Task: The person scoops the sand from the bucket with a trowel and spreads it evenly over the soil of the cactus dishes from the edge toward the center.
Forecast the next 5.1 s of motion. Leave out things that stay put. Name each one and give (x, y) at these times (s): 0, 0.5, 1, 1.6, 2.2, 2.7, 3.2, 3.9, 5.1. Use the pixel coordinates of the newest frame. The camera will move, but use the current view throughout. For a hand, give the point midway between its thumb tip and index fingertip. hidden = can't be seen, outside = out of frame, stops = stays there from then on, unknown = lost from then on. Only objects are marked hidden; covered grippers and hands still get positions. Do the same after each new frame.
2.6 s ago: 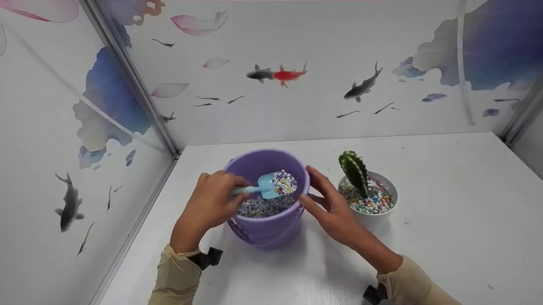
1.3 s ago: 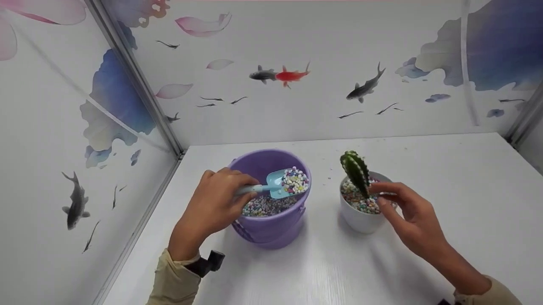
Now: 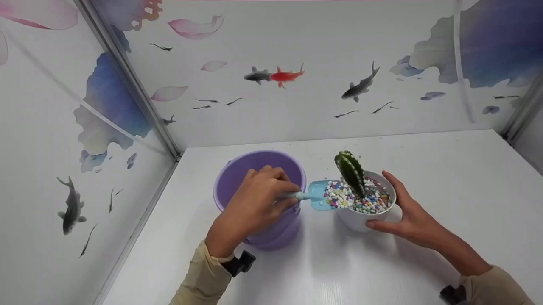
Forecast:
light blue plastic trowel: (319, 195) (332, 198) (339, 200) (343, 199) (349, 200) (352, 201) (352, 202) (347, 201) (355, 202)
left hand: (303, 200) (318, 201) (326, 203) (330, 202) (335, 203) (340, 206) (339, 206) (337, 203) (344, 203)

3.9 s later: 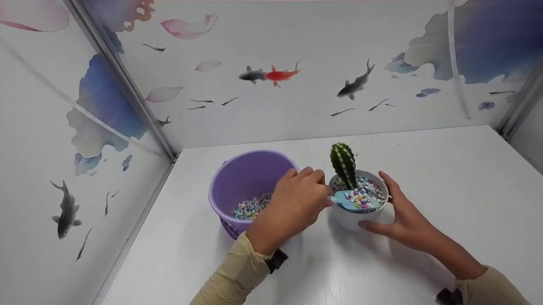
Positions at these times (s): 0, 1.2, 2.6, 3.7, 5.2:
light blue plastic trowel: (344, 200) (351, 201) (344, 195) (322, 189) (327, 193)
left hand: (333, 202) (340, 202) (329, 196) (309, 189) (311, 194)

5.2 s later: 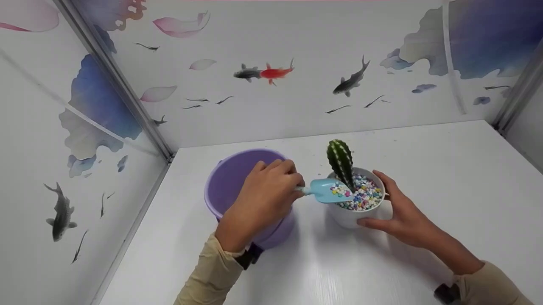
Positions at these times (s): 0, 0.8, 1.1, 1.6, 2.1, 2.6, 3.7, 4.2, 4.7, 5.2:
light blue plastic trowel: (323, 191) (349, 195) (351, 194) (351, 195) (352, 196) (352, 196) (355, 196) (358, 195) (360, 191) (359, 188)
left hand: (306, 192) (335, 195) (337, 195) (337, 195) (337, 197) (339, 196) (337, 193) (344, 195) (344, 195) (339, 196)

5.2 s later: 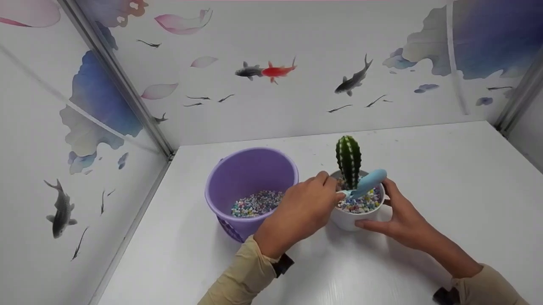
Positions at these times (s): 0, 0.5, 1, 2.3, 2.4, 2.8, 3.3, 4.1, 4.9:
light blue plastic trowel: (361, 187) (345, 190) (321, 184) (256, 178) (254, 180) (252, 186) (242, 198) (256, 206) (261, 194)
left hand: (340, 195) (326, 191) (300, 188) (239, 189) (237, 189) (238, 191) (233, 187) (250, 204) (244, 192)
right hand: (368, 198) (367, 197) (368, 197) (371, 179) (359, 181) (309, 187) (294, 184) stops

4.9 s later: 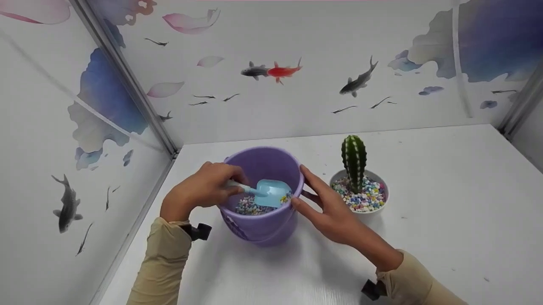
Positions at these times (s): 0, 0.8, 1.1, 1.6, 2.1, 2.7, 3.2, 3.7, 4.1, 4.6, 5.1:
light blue plastic trowel: (266, 192) (264, 181) (268, 178) (283, 176) (302, 176) (310, 182) (313, 184) (314, 185) (317, 186) (321, 184) (324, 181)
left hand: (249, 191) (246, 183) (249, 181) (263, 180) (283, 178) (294, 182) (300, 184) (303, 183) (306, 182) (304, 179) (303, 173)
right hand: (300, 184) (307, 186) (331, 186) (376, 183) (376, 188) (372, 194) (373, 194) stops

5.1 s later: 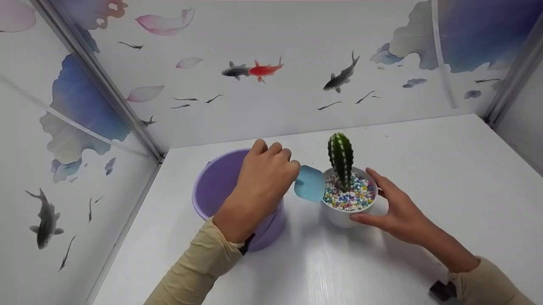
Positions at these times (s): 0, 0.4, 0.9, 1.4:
light blue plastic trowel: (306, 182) (299, 176) (285, 169) (259, 174)
left hand: (284, 176) (278, 173) (268, 175) (244, 184)

